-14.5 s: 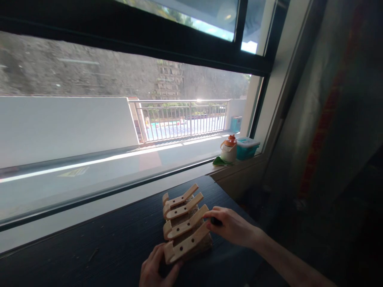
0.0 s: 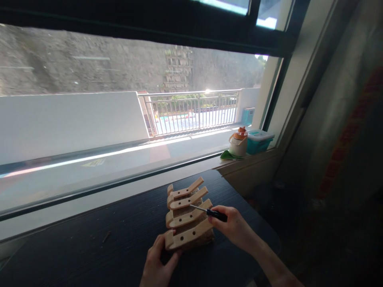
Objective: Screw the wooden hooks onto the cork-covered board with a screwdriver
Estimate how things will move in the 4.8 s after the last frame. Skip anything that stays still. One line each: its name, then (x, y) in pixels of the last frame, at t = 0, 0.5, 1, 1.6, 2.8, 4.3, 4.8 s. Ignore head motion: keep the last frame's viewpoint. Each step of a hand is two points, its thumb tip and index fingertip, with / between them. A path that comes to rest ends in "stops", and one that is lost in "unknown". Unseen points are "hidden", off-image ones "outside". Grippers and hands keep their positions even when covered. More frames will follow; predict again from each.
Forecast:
black-handled screwdriver: (209, 212) (209, 211) (225, 208) (225, 210) (225, 210) (207, 210) (212, 212)
small dark screw: (106, 238) (106, 238) (111, 234) (118, 230) hidden (193, 234) (193, 234)
left hand: (176, 249)/(174, 234) (178, 248)/(175, 232) (127, 237)/(129, 232) (126, 224)/(124, 223) (198, 229)/(201, 237) (194, 257)/(194, 235) (191, 231)/(191, 223)
right hand: (210, 218)/(208, 219) (210, 217)/(209, 219) (223, 213)/(221, 209) (225, 215)/(224, 212) (226, 214)/(223, 214) (212, 215)/(203, 211) (216, 217)/(208, 212)

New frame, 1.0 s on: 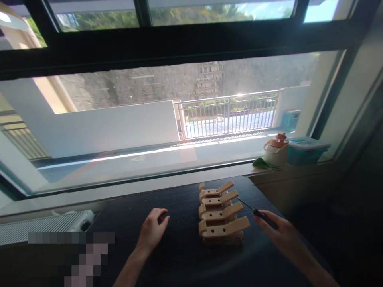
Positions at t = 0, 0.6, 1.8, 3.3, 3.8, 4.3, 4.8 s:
black-handled screwdriver: (257, 213) (257, 217) (257, 217) (238, 209) (243, 213) (244, 215) (215, 225)
small dark screw: (156, 212) (160, 209) hidden (223, 228) stops
left hand: (168, 216)/(169, 213) (167, 207)/(164, 206) (228, 225)/(230, 234) (222, 249)/(223, 230) (220, 226)/(220, 220) unknown
right hand: (255, 217)/(252, 213) (256, 220)/(255, 219) (258, 220)/(254, 220) (243, 213)/(234, 209) (247, 217)/(238, 211) (250, 221)/(244, 218) (221, 228)/(217, 225)

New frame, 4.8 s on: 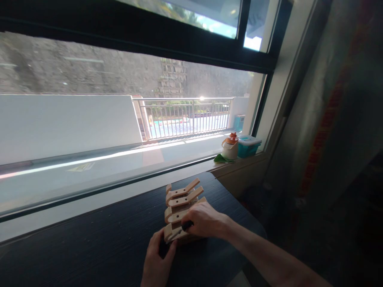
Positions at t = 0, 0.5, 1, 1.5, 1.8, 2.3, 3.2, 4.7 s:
black-handled screwdriver: (183, 228) (186, 225) (188, 219) (200, 219) (192, 221) (182, 224) (209, 208) (209, 212)
left hand: (173, 240)/(168, 230) (173, 240)/(171, 231) (176, 241)/(170, 231) (176, 241)/(169, 230) (176, 238)/(169, 227) (176, 240)/(171, 230) (188, 245)/(187, 232) (194, 225)/(198, 233)
right hand: (188, 229)/(184, 227) (191, 226)/(191, 224) (194, 222)/(191, 219) (205, 222)/(199, 220) (197, 222)/(194, 220) (184, 222)/(188, 225) (210, 216)/(206, 208) (210, 221)/(206, 223)

